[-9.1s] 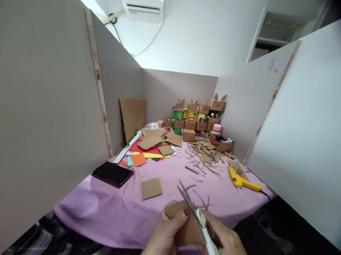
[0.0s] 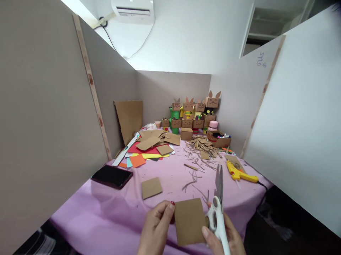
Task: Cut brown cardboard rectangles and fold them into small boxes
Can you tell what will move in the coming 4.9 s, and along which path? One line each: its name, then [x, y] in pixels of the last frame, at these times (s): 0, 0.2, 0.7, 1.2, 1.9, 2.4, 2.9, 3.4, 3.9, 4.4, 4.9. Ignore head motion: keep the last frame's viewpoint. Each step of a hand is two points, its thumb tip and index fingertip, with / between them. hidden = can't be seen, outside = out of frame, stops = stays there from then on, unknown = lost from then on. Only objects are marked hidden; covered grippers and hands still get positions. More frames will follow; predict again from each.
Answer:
white-handled scissors: hidden [217, 197] [210, 179] [217, 191] stops
brown cardboard square: [190, 222] [191, 209] [180, 187] [182, 195] [190, 219] [189, 238] outside outside [181, 240] [179, 240] [188, 239]
left hand: [175, 202]/[174, 221] [169, 190]/[168, 195] [179, 189]/[180, 185] [182, 200]/[180, 192] [177, 222]/[173, 192] unknown

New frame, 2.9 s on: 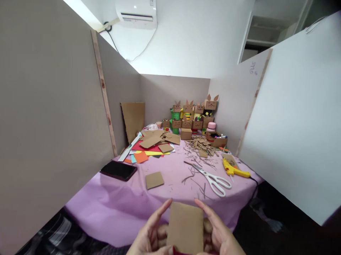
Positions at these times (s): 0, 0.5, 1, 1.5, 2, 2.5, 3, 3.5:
brown cardboard square: [186, 227] [187, 225] [181, 215] [180, 215] [186, 215] [176, 221] [172, 221] [168, 215]
left hand: [175, 249]/[169, 200] [176, 246]/[176, 208] [176, 230]/[177, 214] [173, 225]/[174, 208] [177, 236]/[173, 208] [173, 216]/[175, 211] [173, 214]/[170, 210] [176, 217]/[173, 213]
right hand: [198, 249]/[193, 202] [199, 252]/[198, 197] [197, 230]/[194, 202] [196, 226]/[195, 200] [199, 211]/[198, 203] [190, 235]/[192, 228] [186, 227]/[192, 235] [212, 189]/[208, 183]

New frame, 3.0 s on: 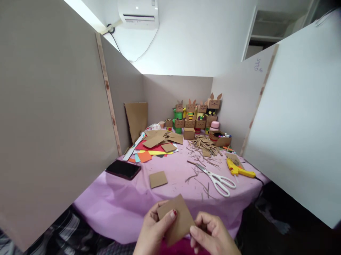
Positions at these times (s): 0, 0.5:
brown cardboard square: [176, 220] [172, 213]
right hand: [190, 225]/[196, 234] [216, 189]/[212, 183]

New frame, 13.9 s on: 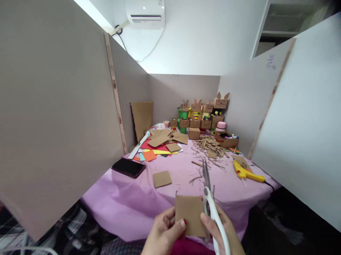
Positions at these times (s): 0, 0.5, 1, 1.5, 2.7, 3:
white-handled scissors: [210, 198] [211, 203] [205, 204] [211, 192] [218, 178] [218, 178]
brown cardboard square: [190, 216] [190, 219] [186, 224] [163, 179] [178, 176] [179, 178]
brown cardboard square: [162, 178] [162, 178] [162, 178] hidden [178, 172] [179, 174]
left hand: [188, 222]/[193, 211] [184, 218]/[184, 209] [178, 210]/[174, 200] [162, 177]/[158, 171] [177, 176]/[174, 164] [172, 168]/[174, 166]
right hand: [202, 214]/[200, 200] [198, 225]/[201, 199] [201, 233]/[195, 207] [204, 200]/[207, 187] [185, 170]/[180, 171] [183, 168]/[180, 171]

